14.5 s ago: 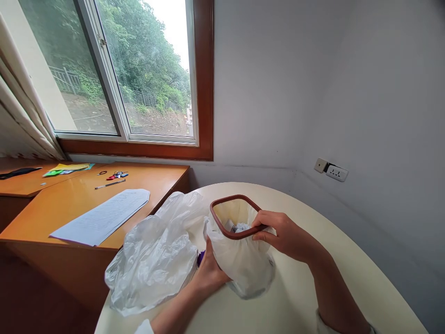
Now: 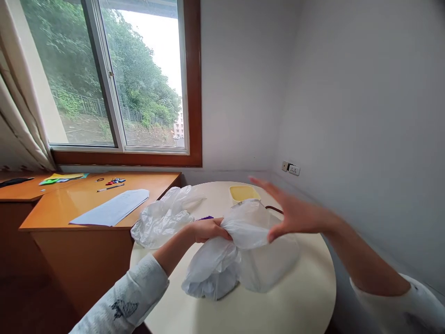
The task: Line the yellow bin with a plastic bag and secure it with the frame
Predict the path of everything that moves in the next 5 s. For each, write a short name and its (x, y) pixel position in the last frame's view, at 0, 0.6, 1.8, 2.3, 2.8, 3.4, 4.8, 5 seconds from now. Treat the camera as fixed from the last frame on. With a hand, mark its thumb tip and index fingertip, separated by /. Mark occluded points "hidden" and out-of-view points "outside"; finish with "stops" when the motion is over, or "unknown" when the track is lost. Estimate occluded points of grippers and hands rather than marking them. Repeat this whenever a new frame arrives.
white bag with paper trash: (226, 253) (213, 263) (255, 247) (250, 254) (237, 269) (232, 264) (227, 265) (228, 261)
left hand: (232, 242)/(238, 235) (223, 241)/(245, 224) (244, 234)/(246, 208) (235, 230)/(234, 217) (231, 229)/(236, 229) (221, 216)/(225, 235) (216, 211)/(235, 212) (217, 212)/(232, 213)
right hand: (265, 236)/(252, 182) (259, 234)/(258, 238) unknown

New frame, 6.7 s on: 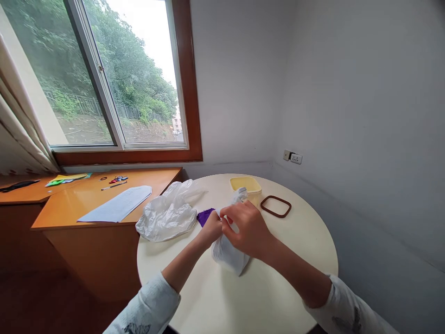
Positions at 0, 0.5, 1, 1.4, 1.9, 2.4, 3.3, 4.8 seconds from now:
white bag with paper trash: (230, 250) (230, 245) (231, 244) (234, 243) (228, 246) (225, 244) (279, 188) (236, 161)
left hand: (234, 222)/(231, 222) (230, 224)/(229, 225) (228, 223)/(233, 227) (236, 223)/(235, 226) (232, 214)/(234, 215) (233, 215)/(231, 214) (220, 210)/(222, 212) (221, 213)/(221, 219)
right hand: (226, 219)/(222, 221) (231, 218)/(228, 215) (236, 220)/(232, 216) (242, 215)/(240, 213) (236, 216)/(234, 212) (227, 231)/(224, 206) (284, 170)/(285, 168) (262, 183)/(260, 181)

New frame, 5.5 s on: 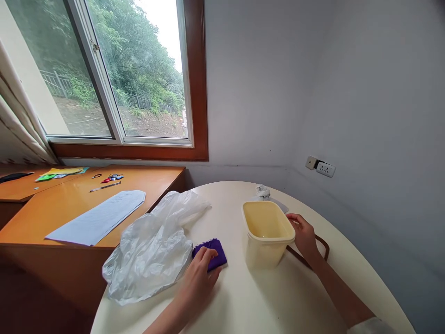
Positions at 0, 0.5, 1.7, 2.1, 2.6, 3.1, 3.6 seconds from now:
small yellow bin: (267, 234) (267, 234) (267, 234) (267, 234) (261, 228) (248, 234) (234, 260)
purple cloth: (211, 254) (212, 250) (240, 283) (278, 214) (250, 223) (235, 231) (225, 241)
left hand: (217, 265)/(219, 258) (215, 258)/(217, 263) (231, 254)/(235, 266) (227, 251)/(228, 259) (226, 252)/(227, 259) (229, 265)/(213, 225) (227, 276)/(207, 223)
right hand: (289, 221)/(286, 218) (308, 231)/(304, 225) (242, 284)/(238, 271) (276, 210)/(270, 202) (271, 219)/(267, 208) (249, 258)/(242, 260) (249, 280)/(244, 294)

